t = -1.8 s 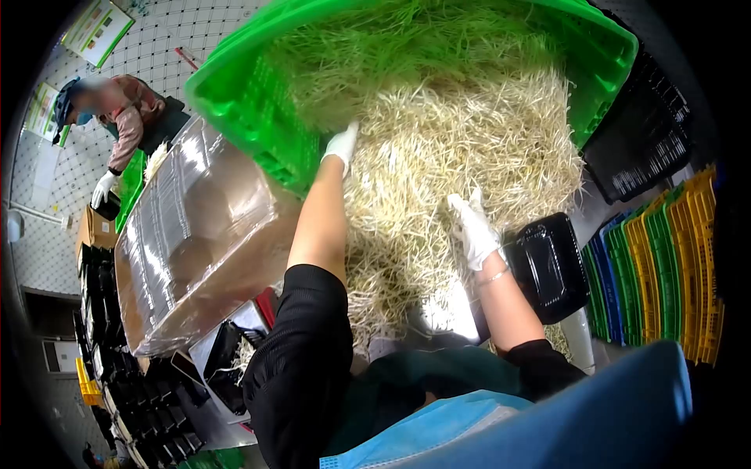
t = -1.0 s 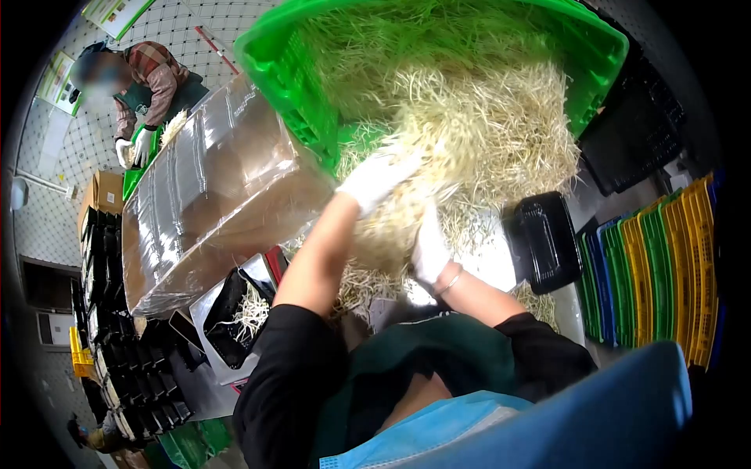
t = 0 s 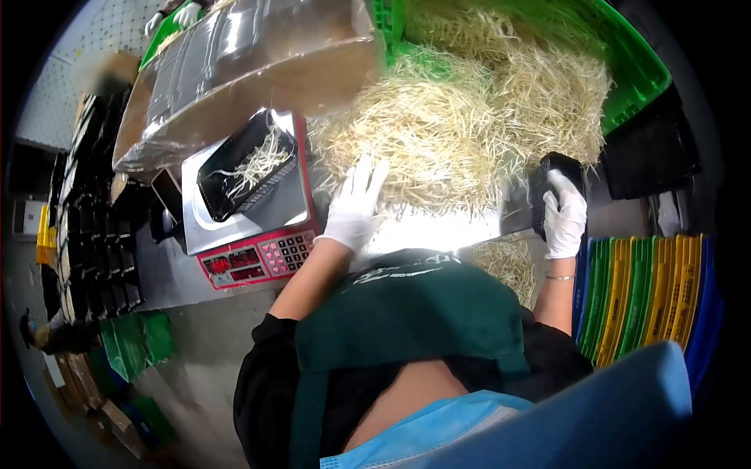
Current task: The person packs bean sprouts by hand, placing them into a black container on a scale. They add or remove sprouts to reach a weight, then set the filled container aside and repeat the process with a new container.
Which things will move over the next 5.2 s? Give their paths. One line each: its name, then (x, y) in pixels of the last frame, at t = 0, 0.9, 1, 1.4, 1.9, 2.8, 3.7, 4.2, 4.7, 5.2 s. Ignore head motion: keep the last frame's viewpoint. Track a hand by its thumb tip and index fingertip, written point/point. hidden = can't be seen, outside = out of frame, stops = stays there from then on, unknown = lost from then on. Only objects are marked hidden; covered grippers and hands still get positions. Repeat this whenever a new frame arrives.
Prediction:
black plastic tray: (246, 166) (246, 166) (246, 166) (246, 166) (246, 166) (246, 166) (329, 131) (255, 182) (261, 181) (252, 186)
stack of black plastic trays: (559, 195) (537, 175) stops
handful of bean sprouts: hidden hidden hidden hidden (442, 120) (393, 142) (374, 123) (322, 149) (283, 173) (264, 181)
left hand: (385, 206)/(390, 164) (404, 197)/(385, 139) (415, 195)/(393, 132) (398, 184)/(403, 145) (382, 200)/(392, 167) (276, 214)/(267, 195) (320, 166)/(302, 111) (223, 173)/(211, 151) (273, 196)/(245, 146) (251, 195)/(213, 147)
right hand: (545, 191)/(552, 171) (414, 168)/(415, 123) (416, 160)/(418, 113) (440, 174)/(424, 129) (459, 145)/(450, 105) (417, 157)/(404, 109) (366, 121)/(329, 93) (234, 194)/(235, 165) (296, 177)/(275, 141) (287, 115)/(280, 108)

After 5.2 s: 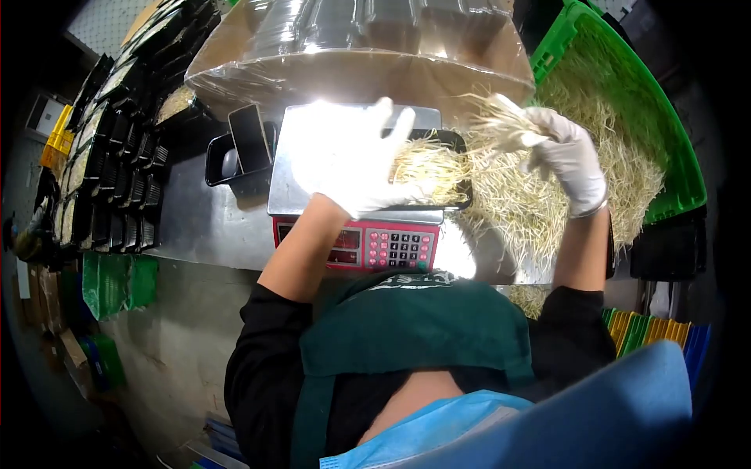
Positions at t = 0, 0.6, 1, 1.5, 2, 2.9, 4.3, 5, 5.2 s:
clear plastic lid: hidden hidden hidden hidden hidden hidden (458, 30) (403, 167) (403, 170)
handful of bean sprouts: (420, 170) (426, 171) (427, 168) (417, 172) (408, 170) stops
left hand: (417, 180)/(395, 111) (429, 191)/(432, 137) (412, 169)/(415, 104) (413, 180)/(390, 123) (417, 190)/(405, 141) (376, 126)/(370, 110) (245, 191)/(237, 171) (360, 131)/(355, 113) (351, 128)/(341, 115)
right hand: (513, 134)/(502, 121) (537, 194)/(544, 167) (513, 227)/(548, 214) (432, 149)/(431, 122) (406, 137)/(408, 131) (473, 25)/(477, 27) (484, 13)/(464, 4) (450, 129)/(449, 125) (446, 134)/(443, 133)

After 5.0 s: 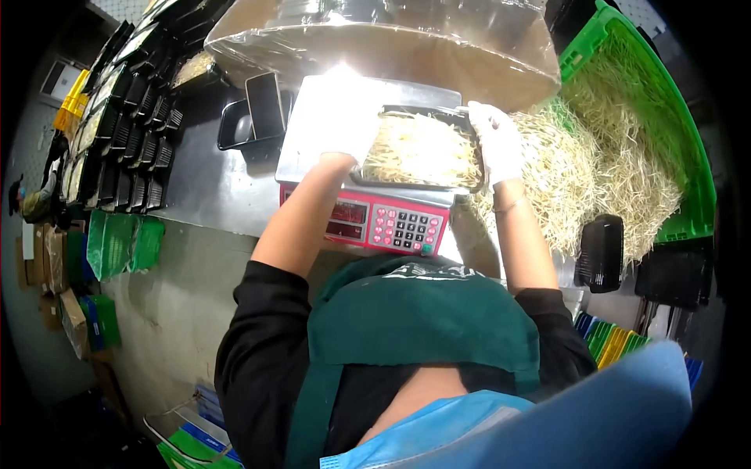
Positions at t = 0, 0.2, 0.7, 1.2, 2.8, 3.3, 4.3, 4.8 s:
black plastic tray: (418, 149) (418, 150) (420, 150) (413, 142) (162, 81) (186, 63) stops
black plastic tray: hidden hidden hidden hidden hidden hidden (523, 179) (425, 135)
clear plastic lid: (418, 144) (418, 148) (420, 148) (412, 140) (159, 78) (184, 55) stops
large heap of bean sprouts: (549, 174) (549, 174) (549, 174) (549, 174) (549, 174) (549, 174) (549, 174) (531, 175)
handful of bean sprouts: (418, 150) (418, 153) (420, 153) (413, 142) (160, 79) (184, 57) stops
left hand: (377, 104)/(374, 86) (368, 101)/(360, 87) (363, 101)/(350, 86) (370, 159)/(383, 165) (159, 91)/(165, 91) (198, 75)/(192, 78) (468, 170)/(454, 130) (393, 189)/(382, 155)
right hand: (470, 112)/(469, 109) (466, 117)/(462, 116) (464, 118)/(459, 116) (473, 155)/(458, 177) (545, 160)/(530, 159) (577, 214)/(612, 218) (546, 241)/(578, 179) (493, 185)/(521, 133)

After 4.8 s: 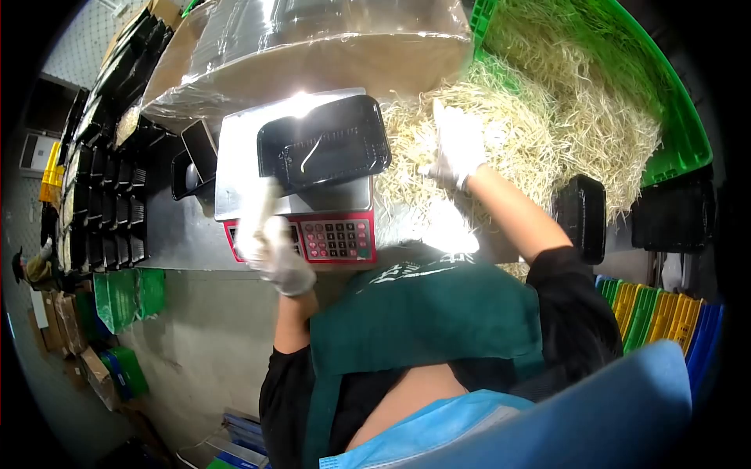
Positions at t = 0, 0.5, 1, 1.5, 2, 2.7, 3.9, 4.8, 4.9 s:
black plastic tray: (324, 143) (324, 143) (324, 143) (324, 143) (324, 143) (324, 143) (392, 112) (325, 157) (332, 162)
large heap of bean sprouts: (475, 147) (468, 144) (470, 149) (467, 145) (470, 145) (447, 148) stops
handful of bean sprouts: hidden hidden hidden hidden hidden (436, 157) (457, 154) (328, 153) (341, 159)
left hand: (282, 213)/(264, 185) (415, 240)/(427, 227) (459, 207)/(448, 136) (432, 171)/(423, 130) (437, 141)/(412, 117) (408, 178)/(401, 151) (351, 111)/(359, 67) (335, 191)/(308, 104) (344, 188)/(323, 113)
right hand: (422, 171)/(442, 106) (473, 135)/(463, 111) (479, 167)/(482, 130) (498, 153)/(485, 116) (498, 152)/(500, 116) (430, 166)/(439, 117) (470, 163)/(455, 108) (350, 183)/(348, 117) (371, 183)/(361, 129)

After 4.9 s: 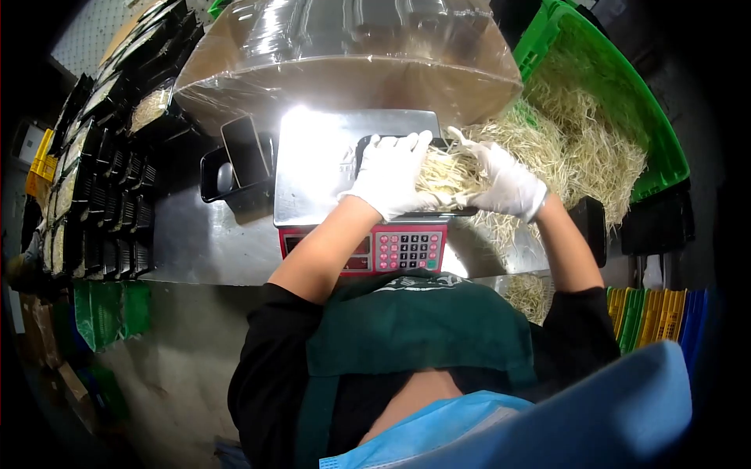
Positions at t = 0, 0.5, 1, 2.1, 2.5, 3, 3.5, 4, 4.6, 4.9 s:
black plastic tray: (418, 176) (421, 177) (412, 179) (332, 194) (333, 195) (402, 168) (403, 175) stops
clear plastic lid: hidden hidden hidden hidden hidden hidden hidden (439, 38) (505, 28) (543, 74)
handful of bean sprouts: (440, 174) (430, 176) (418, 177) (338, 195) (338, 195) (401, 172) (418, 173) (408, 172) stops
left hand: (441, 200)/(426, 130) (432, 182)/(409, 116) (417, 202)/(375, 125) (343, 207)/(324, 165) (344, 208)/(319, 163) (405, 189)/(394, 119) (425, 187)/(403, 118) (397, 212)/(337, 142) (269, 235)/(238, 212) (270, 200)/(246, 181)
right hand: (466, 198)/(459, 150) (506, 138)/(505, 130) (461, 141)/(463, 112) (449, 203)/(442, 182) (402, 164)/(392, 149) (404, 194)/(397, 131) (443, 48)/(453, 47) (420, 39)/(429, 43) (531, 9)/(526, 12) (575, 53)/(562, 31)

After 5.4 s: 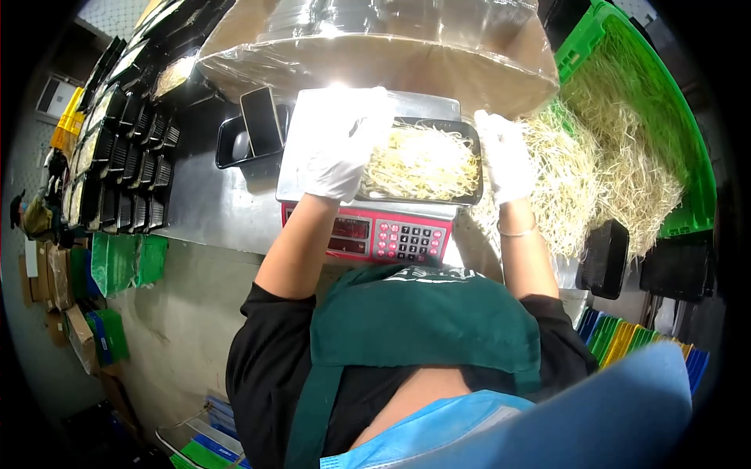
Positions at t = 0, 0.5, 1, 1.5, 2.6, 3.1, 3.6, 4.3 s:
black plastic tray: (418, 162) (409, 163) (409, 165) (409, 177) (379, 166) (358, 150) (371, 153) (339, 140)
clear plastic lid: (422, 152) (409, 161) (409, 163) (409, 175) (379, 164) (357, 148) (373, 149) (336, 137)
handful of bean sprouts: (418, 163) (409, 163) (409, 165) (409, 177) (376, 167) (357, 151) (361, 158) (338, 140)
left hand: (383, 117)/(386, 98) (354, 126)/(349, 110) (355, 127)/(349, 109) (369, 212)/(373, 190) (410, 196)/(425, 219) (326, 163)/(310, 133) (276, 162)/(256, 141) (329, 160)/(345, 159)
right hand: (480, 125)/(478, 135) (456, 117)/(452, 128) (455, 122)/(448, 132) (447, 86)/(442, 121) (396, 107)/(424, 122) (393, 202)/(402, 211) (325, 104)/(341, 66) (270, 199)/(222, 103)

